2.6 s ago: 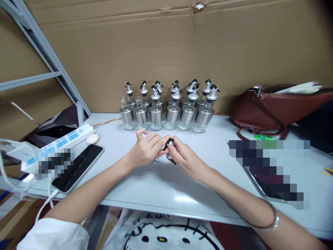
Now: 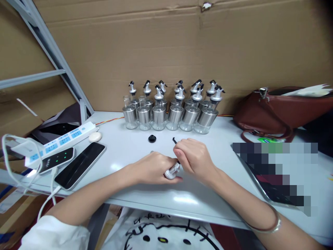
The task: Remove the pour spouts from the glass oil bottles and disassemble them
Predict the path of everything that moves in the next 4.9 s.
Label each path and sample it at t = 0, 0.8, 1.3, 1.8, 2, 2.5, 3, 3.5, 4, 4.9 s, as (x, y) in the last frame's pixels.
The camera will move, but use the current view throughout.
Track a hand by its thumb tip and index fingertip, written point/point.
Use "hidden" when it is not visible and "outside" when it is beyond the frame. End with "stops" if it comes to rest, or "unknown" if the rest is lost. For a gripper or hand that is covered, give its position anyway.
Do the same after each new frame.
silver pour spout: (173, 171) (164, 159) (149, 138) (150, 139) (151, 139) (154, 140) (158, 157) (159, 159) (154, 143) (156, 149)
black spout lever: hidden (182, 131) (178, 142) (176, 142) stops
small black spout cap: hidden (170, 153) (153, 131) (154, 132) (154, 132) (158, 134) (167, 149) (168, 151) (171, 142) (179, 148)
left hand: (180, 180)/(171, 173) (172, 159)/(165, 157) (157, 138)/(149, 138) (157, 139)/(150, 138) (157, 139)/(151, 139) (156, 143)/(152, 143) (165, 174)/(158, 166) (166, 178)/(162, 170) (166, 154)/(161, 151) (160, 159)/(159, 158)
right hand: (175, 149)/(175, 158) (186, 135)/(183, 135) (182, 144)/(183, 145) (179, 147)/(176, 146) (178, 147)/(174, 145) (178, 143)/(176, 146) (167, 153)/(162, 151) (170, 151)/(165, 155) (173, 142)/(171, 145) (182, 150)/(176, 151)

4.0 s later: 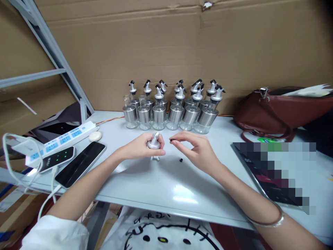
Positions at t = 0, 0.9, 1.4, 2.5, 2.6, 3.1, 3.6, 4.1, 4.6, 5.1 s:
silver pour spout: (155, 142) (156, 148) (154, 140) (155, 141) (156, 143) (165, 146) (169, 145) (170, 150) (166, 145) (166, 142)
small black spout cap: (171, 141) (179, 148) (185, 160) stops
black rubber stopper: hidden hidden hidden hidden hidden (160, 146) (163, 143) (165, 149) (162, 143) (162, 140)
left hand: (166, 153)/(161, 150) (160, 158)/(159, 157) (160, 143)/(156, 141) (162, 152)/(157, 139) (164, 155)/(159, 143) (172, 157)/(167, 150) (169, 151)/(161, 147) (169, 154)/(163, 152) (162, 149)/(161, 143) (161, 137)/(158, 141)
right hand: (173, 141)/(171, 144) (182, 149)/(176, 151) (193, 161)/(185, 162) (176, 157)/(180, 158) (173, 148)/(174, 147) (169, 150)/(173, 149) (170, 146)/(174, 154) (171, 146)/(182, 160) (168, 144)/(177, 160) (167, 145)/(174, 151)

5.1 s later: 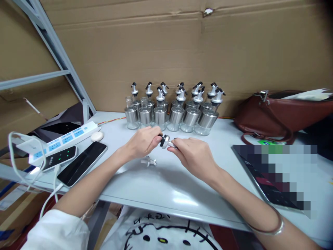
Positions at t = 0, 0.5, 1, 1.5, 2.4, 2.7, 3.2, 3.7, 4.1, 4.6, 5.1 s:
silver pour spout: (166, 142) (173, 139) (177, 132) (157, 169) (151, 175) stops
black rubber stopper: (162, 140) (152, 124) (146, 137) stops
steel-sleeved glass oil bottle: (160, 117) (160, 117) (160, 117) (160, 117) (160, 117) (160, 117) (159, 117) (174, 131) (176, 158) (174, 163) (175, 165)
silver pour spout: (160, 95) (160, 95) (160, 95) (160, 95) (160, 95) (160, 95) (159, 96) (185, 97) (180, 129) (184, 141) (188, 143)
black spout lever: hidden hidden hidden hidden hidden hidden (159, 90) (187, 86) (179, 119) (185, 131) (190, 133)
left hand: (162, 138)/(158, 142) (152, 124)/(151, 125) (145, 135)/(148, 134) (147, 135)/(149, 137) (147, 130)/(148, 130) (147, 130)/(148, 130) (142, 128)/(150, 126) (167, 138)/(160, 118) (186, 169)/(181, 136) (182, 177)/(187, 148) (183, 179)/(187, 152)
right hand: (168, 146)/(175, 152) (176, 137)/(178, 153) (177, 136)/(178, 140) (163, 168)/(158, 169) (161, 180)/(161, 183) (175, 126)/(174, 122) (153, 101)/(159, 91) (179, 100)/(177, 91) (179, 135)/(173, 127) (176, 145)/(177, 140) (178, 149)/(184, 135)

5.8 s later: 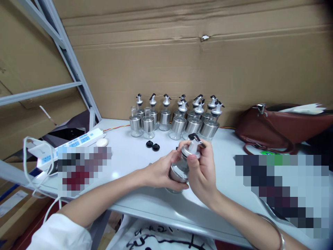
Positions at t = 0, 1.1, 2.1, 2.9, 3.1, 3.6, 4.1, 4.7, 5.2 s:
steel-sleeved glass oil bottle: (178, 172) (181, 170) (163, 125) stops
silver pour spout: (191, 149) (214, 128) (208, 127) (171, 153) (176, 157) (185, 180) (168, 149) (167, 148) (171, 153)
black spout lever: (195, 138) (219, 119) (215, 118) (175, 144) (180, 147) (198, 154) (185, 148) (183, 152) (186, 151)
black rubber stopper: hidden (211, 135) (203, 134) (168, 159) (173, 164) hidden hidden hidden hidden
left hand: (189, 191)/(190, 157) (191, 191)/(186, 158) (167, 124)/(161, 109) (178, 157)/(170, 159) (187, 168)/(171, 164) (185, 183)/(185, 175) (164, 150)/(171, 146) (166, 151)/(167, 146) (174, 157)/(169, 157)
right hand: (189, 153)/(189, 144) (224, 123)/(208, 129) (210, 126)/(208, 126) (178, 150)/(176, 151) (180, 155)/(174, 143) (208, 145)/(192, 158) (190, 150)/(184, 150) (188, 151)/(181, 152) (304, 198)/(290, 196)

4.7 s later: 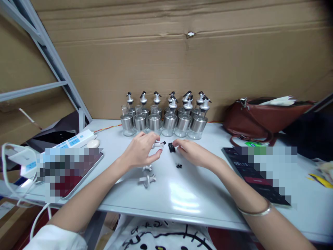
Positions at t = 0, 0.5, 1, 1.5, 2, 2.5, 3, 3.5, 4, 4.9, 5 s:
silver pour spout: (158, 145) (163, 150) (158, 148) (161, 147) (163, 148) (165, 154) (167, 158) (165, 163) (162, 162) (162, 170) (164, 170)
black rubber stopper: hidden hidden hidden hidden hidden hidden (162, 157) (160, 160) (159, 159) (159, 168) (160, 169)
left hand: (157, 149)/(158, 144) (166, 153)/(161, 153) (161, 148)/(156, 152) (166, 148)/(164, 150) (168, 150)/(165, 152) (170, 156)/(164, 158) (172, 166)/(172, 153) (165, 169)/(160, 162) (161, 154)/(154, 162) (159, 167)/(153, 167) (159, 172)/(153, 169)
right hand: (179, 147)/(173, 148) (279, 181)/(268, 181) (278, 186)/(264, 181) (277, 185)/(265, 181) (275, 174)/(259, 171) (169, 154)/(167, 156) (162, 159)/(166, 160) (166, 157)/(177, 174) (161, 162)/(173, 176) (161, 171)/(176, 184) (165, 167)/(180, 187)

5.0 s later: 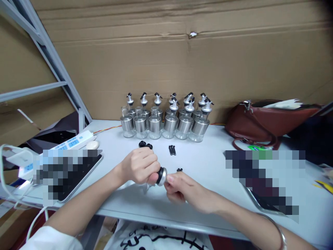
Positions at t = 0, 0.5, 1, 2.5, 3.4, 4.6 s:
silver pour spout: (163, 176) (168, 186) (165, 177) (150, 176) (148, 180) (148, 180)
black rubber stopper: (159, 176) (164, 186) (162, 174) hidden hidden (144, 148)
steel-sleeved glass oil bottle with spout: (170, 124) (170, 124) (170, 124) (170, 124) (170, 124) (176, 163)
left hand: (159, 179)/(152, 174) (163, 201)/(155, 184) (162, 176)/(156, 174) (152, 152)/(151, 155) (161, 158)/(156, 161) (175, 178)/(174, 144)
right hand: (165, 174)/(180, 194) (169, 177)/(185, 195) (167, 182)/(175, 187) (161, 183)/(156, 184) (174, 123)/(178, 113) (176, 140)/(174, 133)

